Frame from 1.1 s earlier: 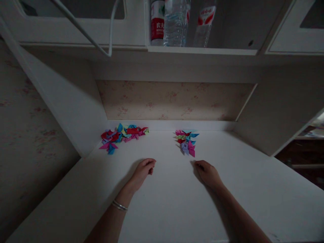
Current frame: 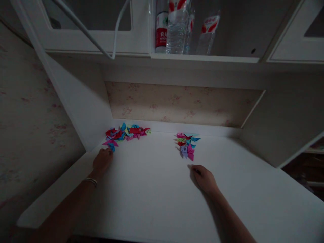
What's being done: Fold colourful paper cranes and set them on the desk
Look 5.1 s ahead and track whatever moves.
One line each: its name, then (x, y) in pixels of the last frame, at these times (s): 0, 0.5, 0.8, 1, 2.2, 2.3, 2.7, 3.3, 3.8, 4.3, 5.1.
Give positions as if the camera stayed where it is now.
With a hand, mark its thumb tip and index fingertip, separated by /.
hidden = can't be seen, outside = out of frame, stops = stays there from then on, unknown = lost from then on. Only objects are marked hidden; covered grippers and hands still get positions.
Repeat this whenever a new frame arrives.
blue paper crane: hidden (149, 154) (177, 179) (175, 181) (174, 178) (174, 177) (175, 177) (175, 177) (177, 176) (186, 157) (196, 139)
right hand: (195, 171)/(191, 168) (189, 171)/(186, 169) (181, 171)/(178, 170) (179, 174)/(177, 177) (181, 173)/(179, 173) (181, 173)/(179, 173) (182, 172)/(179, 172) (182, 172)/(179, 171) (184, 170)/(181, 167) (183, 169)/(179, 171) (179, 170)/(176, 172)

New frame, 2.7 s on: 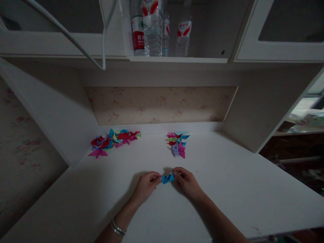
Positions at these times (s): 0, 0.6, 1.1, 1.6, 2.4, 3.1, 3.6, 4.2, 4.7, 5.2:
blue paper crane: (168, 178) (168, 178) (169, 176) (178, 156) (185, 137) (183, 140) stops
left hand: (162, 178)/(162, 178) (161, 177)/(161, 181) (162, 176)/(163, 180) (172, 139)/(173, 141) (183, 136)/(182, 136) (172, 143)/(173, 146) (147, 174)/(148, 178) stops

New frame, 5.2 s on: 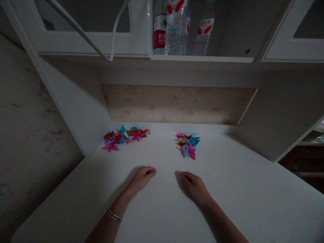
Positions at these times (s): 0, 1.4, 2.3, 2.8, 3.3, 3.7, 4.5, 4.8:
magenta paper crane: (110, 147) (110, 147) (110, 147) (110, 147) (111, 147) (154, 150) (163, 159) (161, 165)
left hand: (158, 171)/(157, 175) (158, 171)/(157, 176) (157, 172)/(159, 175) (154, 165)/(158, 167) (157, 168)/(160, 166) (151, 164)/(152, 161) (159, 164)/(156, 157) (161, 166)/(161, 164)
right hand: (182, 175)/(179, 177) (182, 175)/(179, 177) (135, 156)/(133, 157) (110, 152)/(109, 152) (114, 151)/(112, 150) (158, 155)/(156, 151) (171, 166)/(167, 163) (169, 168)/(166, 165)

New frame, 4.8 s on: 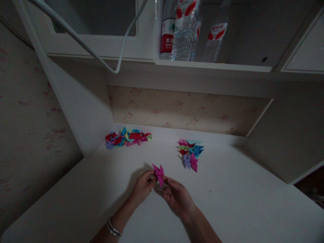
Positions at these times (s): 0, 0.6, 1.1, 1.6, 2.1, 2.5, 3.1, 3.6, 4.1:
magenta paper crane: (159, 174) (158, 171) (161, 178) (162, 180) (170, 176) (206, 158) (201, 164) stops
left hand: (158, 177)/(159, 174) (158, 176)/(159, 178) (161, 184)/(162, 184) (161, 186)/(164, 185) (161, 183)/(162, 179) (162, 184)/(162, 184) (160, 185)/(162, 188) stops
right hand: (167, 180)/(163, 177) (167, 180)/(165, 179) (165, 181)/(162, 176) (164, 181)/(161, 180) (173, 177)/(170, 177) (208, 160)/(206, 160) (205, 164)/(203, 163) (205, 165)/(203, 164) (206, 165)/(205, 162)

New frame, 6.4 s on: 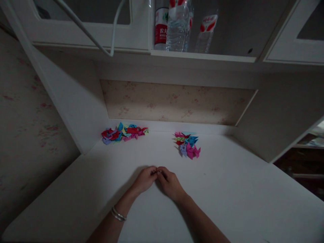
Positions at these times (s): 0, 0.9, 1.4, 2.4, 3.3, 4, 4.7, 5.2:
red paper crane: (114, 136) (114, 136) (114, 136) (114, 136) (114, 136) (116, 135) (117, 135) (122, 135)
right hand: (159, 173)/(155, 171) (159, 173)/(155, 172) (159, 173)/(155, 172) (158, 173)/(153, 173) (159, 173)/(153, 174) (158, 177)/(153, 180) (158, 177)/(154, 181) (158, 173)/(154, 175)

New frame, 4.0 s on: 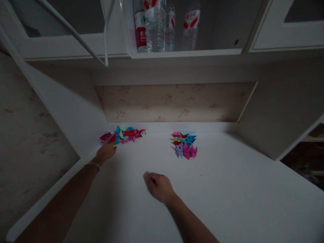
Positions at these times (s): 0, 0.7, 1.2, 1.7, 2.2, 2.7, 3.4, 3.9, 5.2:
red paper crane: (110, 139) (113, 138) (116, 138) (148, 159) (152, 167) (153, 166) (148, 165) (149, 165) (151, 163)
right hand: (150, 179)/(146, 182) (150, 179)/(147, 183) (150, 175)/(147, 177) (161, 162)/(160, 158) (159, 163)/(157, 166) (163, 162)/(160, 163) (157, 166)/(155, 167) (157, 166)/(156, 171) (160, 163)/(159, 167)

